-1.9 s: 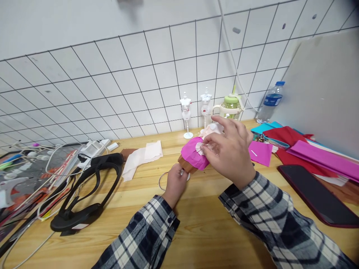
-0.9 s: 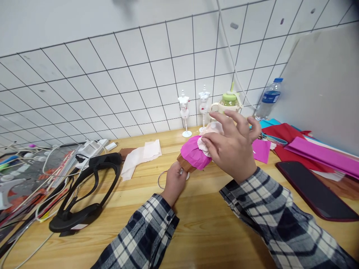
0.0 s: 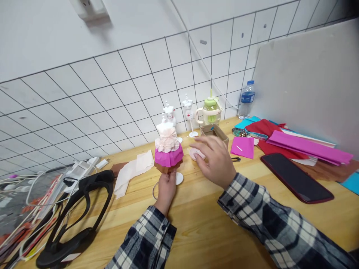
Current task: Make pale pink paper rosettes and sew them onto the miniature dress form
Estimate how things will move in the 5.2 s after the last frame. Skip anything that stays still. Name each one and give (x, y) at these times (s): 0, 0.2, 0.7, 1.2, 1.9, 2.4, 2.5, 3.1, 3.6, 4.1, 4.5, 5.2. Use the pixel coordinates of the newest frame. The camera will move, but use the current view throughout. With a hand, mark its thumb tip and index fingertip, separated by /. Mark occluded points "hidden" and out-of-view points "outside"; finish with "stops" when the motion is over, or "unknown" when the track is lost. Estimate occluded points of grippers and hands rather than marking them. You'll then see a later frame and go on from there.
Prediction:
miniature dress form with magenta paper skirt: (168, 150) (172, 149) (169, 152) (175, 157) stops
thin roll of white tape: (158, 191) (158, 191) (158, 191) (158, 191) (171, 196) (167, 198) (167, 198) (172, 213) (177, 211) (178, 209) (179, 212) (171, 199)
left hand: (177, 169)/(180, 169) (179, 169)/(181, 166) (182, 171)/(184, 170) (182, 181)/(179, 175) (172, 198)/(174, 203) (177, 209)/(181, 210) (177, 209)/(181, 209) (175, 207)/(183, 204) (182, 214)/(183, 212) (183, 214)/(184, 215) (179, 225)/(186, 227) (178, 212)/(182, 214)
right hand: (199, 156)/(192, 148) (199, 174)/(194, 172) (191, 194)/(181, 181) (191, 192)/(184, 183) (184, 192)/(183, 189) (178, 207)/(173, 195) (179, 205)/(173, 195) (181, 203)/(171, 199) (184, 199)/(176, 197) (185, 201)/(176, 197) (185, 193)/(182, 193) (179, 205)/(179, 194)

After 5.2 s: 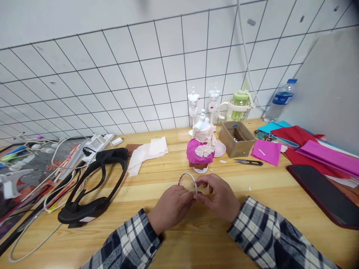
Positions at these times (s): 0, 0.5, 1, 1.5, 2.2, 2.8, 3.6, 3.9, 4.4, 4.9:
thin roll of white tape: (188, 186) (186, 185) (182, 186) (183, 190) (171, 174) stops
small piece of white tape: hidden hidden hidden hidden (197, 188) (198, 201) (194, 183) (196, 186) (190, 191) (190, 191)
left hand: (191, 200)/(194, 203) (193, 201)/(195, 199) (185, 193)/(183, 202) (186, 191)/(187, 202) (181, 181)/(179, 182) (196, 202)/(198, 207) (194, 197)/(202, 187) (196, 197)/(202, 191) (191, 191)/(194, 196) (190, 192)/(193, 198)
right hand: (195, 194)/(196, 183) (199, 188)/(198, 187) (196, 190)/(196, 195) (197, 193)/(195, 197) (199, 192)/(199, 195) (199, 192)/(198, 193) (199, 189)/(195, 186) (199, 189)/(198, 190) (195, 192)/(192, 194) (195, 194)/(191, 193)

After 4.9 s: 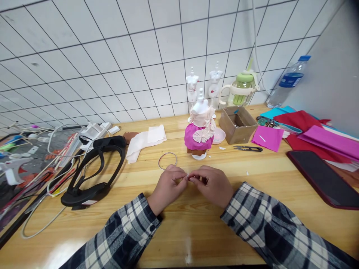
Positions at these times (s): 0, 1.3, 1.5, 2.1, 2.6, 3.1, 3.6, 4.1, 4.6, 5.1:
small piece of white tape: (187, 176) (194, 177) (191, 180) (190, 178) (188, 173) (188, 177) (185, 178) (199, 167) hidden hidden
left hand: (187, 178)/(190, 183) (190, 179)/(196, 182) (190, 180)/(195, 182) (188, 177)/(193, 179) (186, 175)/(191, 175) (185, 178)/(190, 180) (186, 178)/(189, 183) (187, 175)/(191, 165) (199, 141)/(191, 138) (195, 134)/(195, 134)
right hand: (192, 179)/(188, 179) (200, 172)/(202, 173) (209, 167)/(213, 169) (234, 138)/(228, 135) (235, 142)/(233, 136) (191, 178)/(189, 173) (190, 181)/(186, 179) (202, 167)/(198, 169) (210, 124)/(204, 118) (203, 126)/(197, 125)

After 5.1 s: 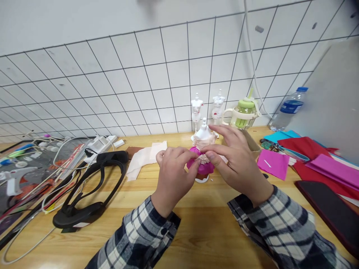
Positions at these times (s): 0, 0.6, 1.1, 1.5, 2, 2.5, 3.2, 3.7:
left hand: (199, 160)/(198, 159) (197, 158)/(200, 155) (198, 158)/(200, 158) (199, 159)/(199, 159) (199, 158)/(199, 157) (198, 158)/(200, 156) (179, 154)/(180, 146) (204, 178)/(202, 172)

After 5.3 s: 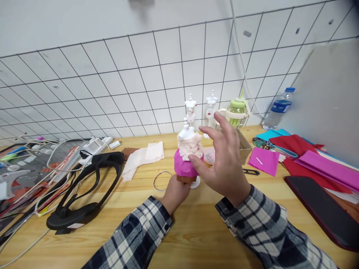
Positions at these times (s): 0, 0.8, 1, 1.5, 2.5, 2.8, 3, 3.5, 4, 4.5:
right hand: (193, 155)/(199, 130) (198, 148)/(198, 142) (195, 150)/(196, 145) (198, 149)/(198, 150) (198, 154)/(190, 149) (198, 152)/(192, 149) (200, 151)/(194, 146) (204, 153)/(194, 149) (196, 156)/(189, 152) (192, 158)/(183, 152)

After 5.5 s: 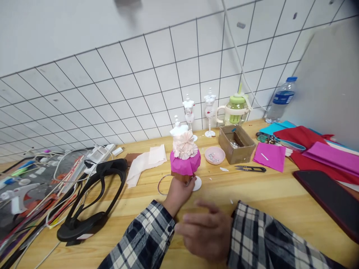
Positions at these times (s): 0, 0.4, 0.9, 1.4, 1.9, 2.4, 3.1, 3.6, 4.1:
miniature dress form with magenta paper skirt: (185, 154) (185, 141) (182, 140) (184, 147) (186, 147) (185, 146) (189, 146) stops
small pink dish of beads: (215, 155) (215, 155) (215, 155) (215, 155) (215, 155) (215, 155) (216, 158) (221, 172) (220, 174)
left hand: (193, 175)/(193, 173) (193, 162)/(195, 162) (190, 162)/(193, 162) (191, 164)/(194, 166) (194, 165)/(196, 162) (191, 171)/(189, 167) (173, 194)/(174, 195) stops
right hand: (186, 230)/(184, 238) (192, 207)/(186, 210) (190, 211)/(184, 214) (190, 211)/(183, 215) (190, 212)/(183, 215) (207, 190)/(205, 196) (217, 164)/(217, 164) (226, 187)/(223, 182) (223, 170)/(221, 172)

